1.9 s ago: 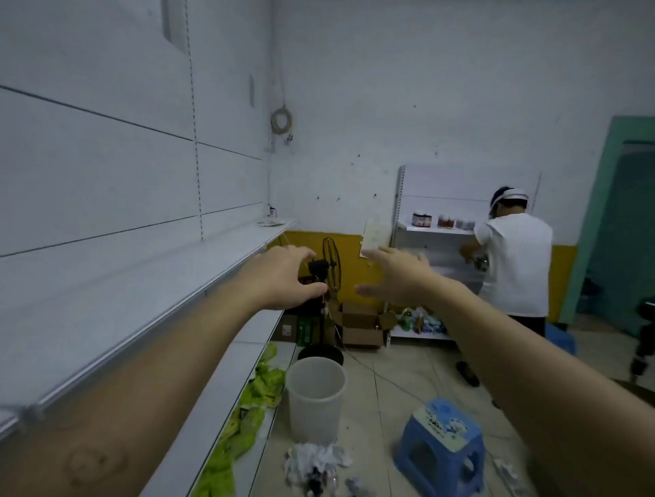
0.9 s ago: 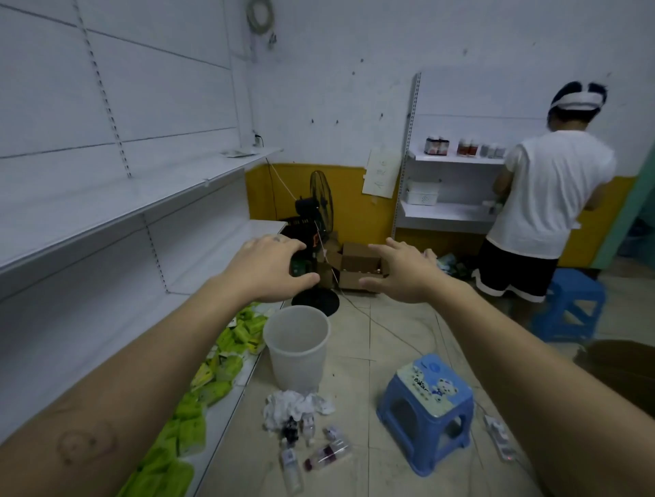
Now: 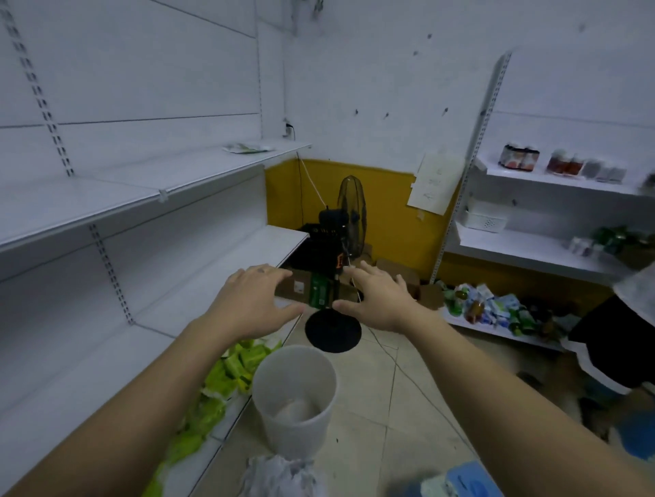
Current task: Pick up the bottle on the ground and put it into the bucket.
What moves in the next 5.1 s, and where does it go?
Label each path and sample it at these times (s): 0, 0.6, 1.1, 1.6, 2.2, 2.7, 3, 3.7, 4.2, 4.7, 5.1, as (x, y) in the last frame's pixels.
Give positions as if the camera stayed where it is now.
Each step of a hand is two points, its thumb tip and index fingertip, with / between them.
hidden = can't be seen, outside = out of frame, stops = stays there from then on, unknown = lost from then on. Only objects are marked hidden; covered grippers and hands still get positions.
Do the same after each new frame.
clear bottle with purple cap: outside outside outside outside outside outside outside outside outside (285, 421) (283, 394)
crumpled white paper ball: outside outside outside outside outside outside outside outside outside (318, 392) (320, 374)
left hand: (306, 302)/(292, 268) (276, 318)/(252, 297) (234, 361)/(209, 346) (265, 391)/(234, 395) (304, 491)/(283, 495) outside outside outside outside (324, 417)/(303, 412) (313, 382)/(297, 380)
right hand: (333, 300)/(343, 263) (293, 315)/(289, 284) (255, 354)/(246, 323) (276, 384)/(257, 368) (313, 491)/(290, 482) (349, 483)/(327, 468) (357, 489)/(334, 476) outside outside (327, 396)/(320, 388) (324, 370)/(324, 367)

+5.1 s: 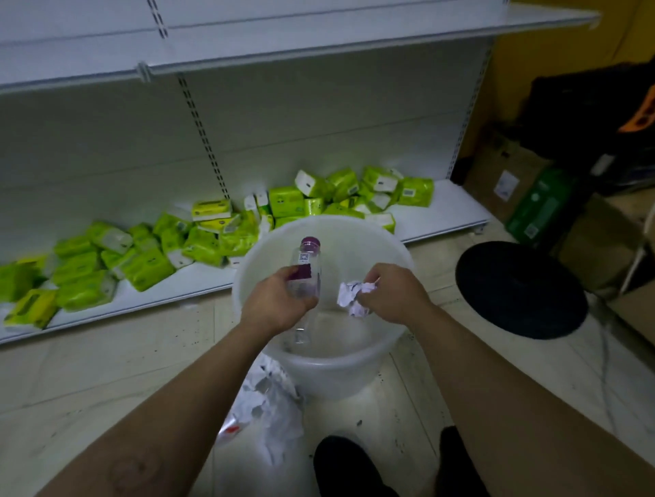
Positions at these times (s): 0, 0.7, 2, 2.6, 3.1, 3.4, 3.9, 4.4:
clear bottle with purple cap: (304, 284) hidden hidden (322, 330) stops
clear bottle with red and white label: (229, 426) (229, 426) (224, 434) (166, 443) (131, 415) (177, 342) (319, 354) (319, 354)
white tissue: (280, 428) (280, 428) (280, 447) (264, 445) (224, 430) (269, 323) (362, 337) hidden
left hand: (317, 296)/(301, 268) (236, 338)/(209, 308) (231, 440)/(208, 432) (177, 452)/(155, 433) (145, 428)/(110, 403) (199, 357)/(163, 334) (303, 305)/(265, 290) (261, 444)/(237, 406)
right hand: (360, 296)/(367, 290) (249, 329)/(253, 282) (279, 454)/(283, 434) (256, 440)/(258, 411) (229, 410)/(234, 415) (283, 313)/(282, 312) (334, 294)/(361, 257) (279, 426)/(295, 367)

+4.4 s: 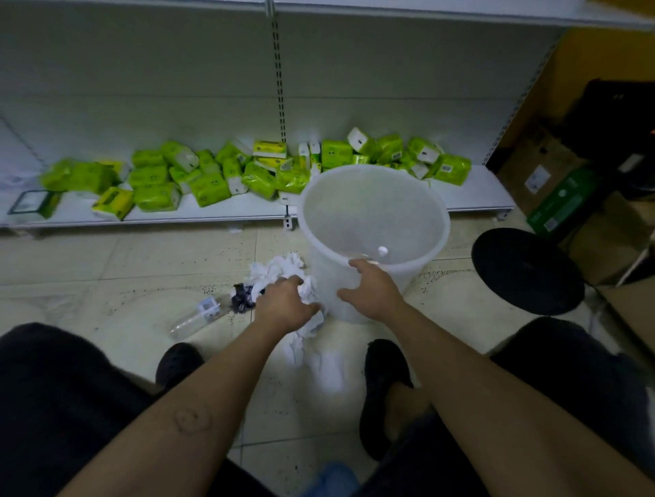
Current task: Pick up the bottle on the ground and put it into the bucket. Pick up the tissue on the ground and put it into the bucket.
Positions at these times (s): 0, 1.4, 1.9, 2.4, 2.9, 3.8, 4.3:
small white tissue piece: (294, 350) (274, 367) (260, 230) (364, 228) hidden hidden hidden
small white tissue piece: (329, 371) (310, 361) (300, 242) (383, 235) hidden hidden hidden
large white tissue wad: (296, 312) (296, 312) (296, 312) (296, 312) (296, 312) (282, 334) (291, 339)
left hand: (321, 304)/(300, 282) (273, 365)/(271, 366) (264, 237)/(258, 241) (351, 240)/(343, 215) (292, 283)/(277, 262) (279, 334)/(277, 325) (263, 319)/(262, 323)
right hand: (337, 293)/(349, 261) (318, 370)/(318, 366) (301, 258)/(311, 261) (379, 238)/(396, 217) (314, 293)/(313, 285) (305, 335)/(310, 331) (303, 328)/(304, 331)

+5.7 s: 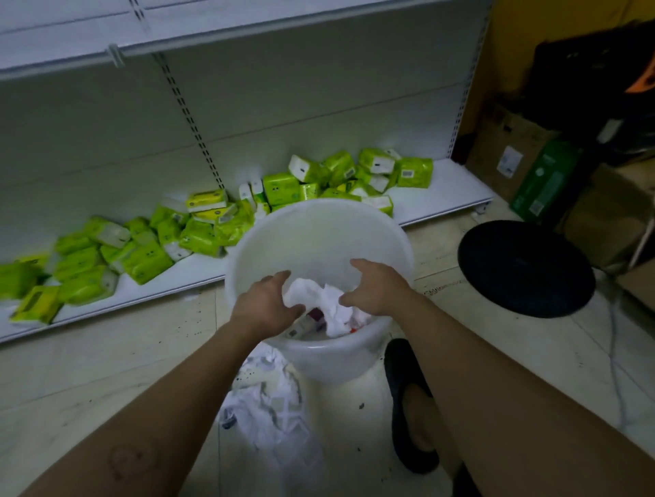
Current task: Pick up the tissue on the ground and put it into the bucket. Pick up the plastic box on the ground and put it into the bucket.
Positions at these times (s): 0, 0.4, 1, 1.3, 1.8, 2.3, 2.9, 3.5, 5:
white tissue: hidden (248, 418) (248, 418) (248, 413) (254, 417) (230, 407) (179, 338) (279, 246) hidden
translucent plastic grid box: (295, 430) (295, 430) (295, 430) (295, 430) (295, 425) (274, 419) (252, 365) (346, 294) hidden
left hand: (303, 306)/(285, 268) (236, 358)/(224, 328) (219, 440)/(215, 414) (248, 418)/(237, 386) (240, 416)/(236, 417) (222, 414)/(207, 395) (181, 342)/(160, 367) (280, 273)/(260, 249) (240, 431)/(233, 404)
right hand: (340, 297)/(353, 258) (246, 361)/(254, 319) (277, 459)/(292, 424) (284, 454)/(308, 430) (297, 458)/(308, 456) (287, 429)/(289, 434) (262, 353)/(272, 359) (355, 262)/(374, 261) (275, 455)/(275, 428)

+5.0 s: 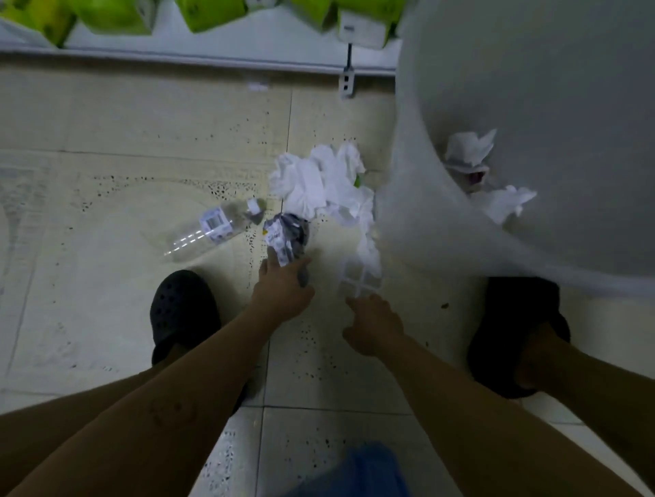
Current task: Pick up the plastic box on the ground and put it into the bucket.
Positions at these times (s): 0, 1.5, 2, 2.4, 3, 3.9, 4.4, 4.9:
translucent plastic grid box: (359, 280) (427, 158) (581, 119) (531, 194) stops
crumpled black and silver packaging bag: (287, 238) (405, 119) (496, 186) (494, 202) stops
small crumpled white tissue: hidden hidden hidden hidden (313, 268) (309, 247) (291, 277) (349, 236)
small crumpled white tissue: (368, 252) (368, 252) (368, 252) (368, 252) (368, 252) (355, 270) (357, 293) (505, 211)
left hand: (311, 287)/(305, 253) (439, 161)/(415, 191) (598, 220)/(588, 102) (394, 336)/(356, 241) (295, 337)/(270, 289) (307, 269)/(309, 254) (302, 267)/(286, 288) (357, 260)/(339, 270)
right hand: (347, 327)/(347, 295) (605, 260)/(597, 266) outside (496, 377)/(503, 289) (368, 359)/(373, 306) (355, 296)/(353, 269) (350, 299)/(355, 297) (533, 248)/(517, 213)

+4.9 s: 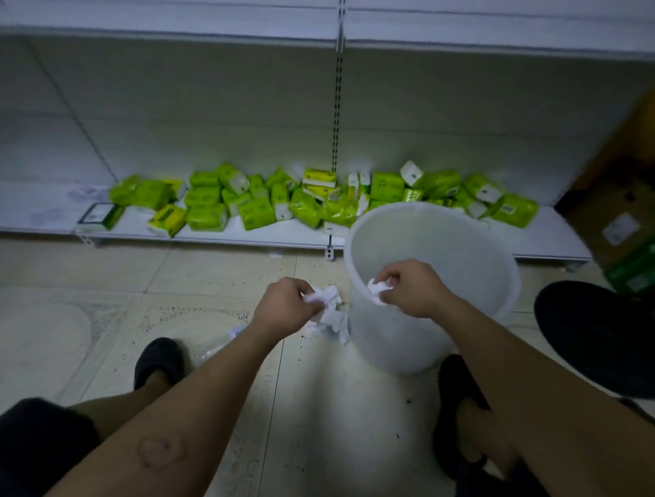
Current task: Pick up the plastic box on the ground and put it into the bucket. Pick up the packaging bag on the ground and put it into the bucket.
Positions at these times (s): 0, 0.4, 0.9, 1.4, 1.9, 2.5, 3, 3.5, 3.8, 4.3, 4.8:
small crumpled white tissue: (321, 298) (400, 271) hidden hidden hidden hidden hidden hidden hidden hidden hidden
small crumpled white tissue: (379, 290) (435, 279) hidden hidden hidden hidden hidden hidden hidden hidden hidden
clear water bottle with white label: (223, 342) (223, 342) (223, 342) (223, 342) (223, 342) (259, 338) (274, 345) (285, 279) (341, 263) (397, 254) (447, 286)
white tissue: (330, 316) (330, 316) (330, 316) (330, 316) (330, 316) (329, 324) (310, 363) (314, 303) (417, 262) (455, 276) hidden
left hand: (324, 304)/(317, 308) (391, 270)/(386, 274) (357, 288)/(353, 265) (257, 328)/(247, 308) (248, 349)/(240, 329) (265, 349)/(252, 326) (287, 355)/(267, 335) (300, 288)/(278, 269) (352, 264)/(334, 255) (406, 252)/(381, 248) (411, 269)/(386, 241)
right hand: (382, 297)/(377, 287) (445, 273)/(438, 270) (393, 289)/(397, 260) (309, 351)/(313, 322) (315, 360)/(320, 343) (326, 356)/(334, 346) (322, 369)/(324, 366) (337, 306)/(332, 308) (431, 271)/(424, 267) (460, 287)/(460, 276) (451, 306)/(456, 285)

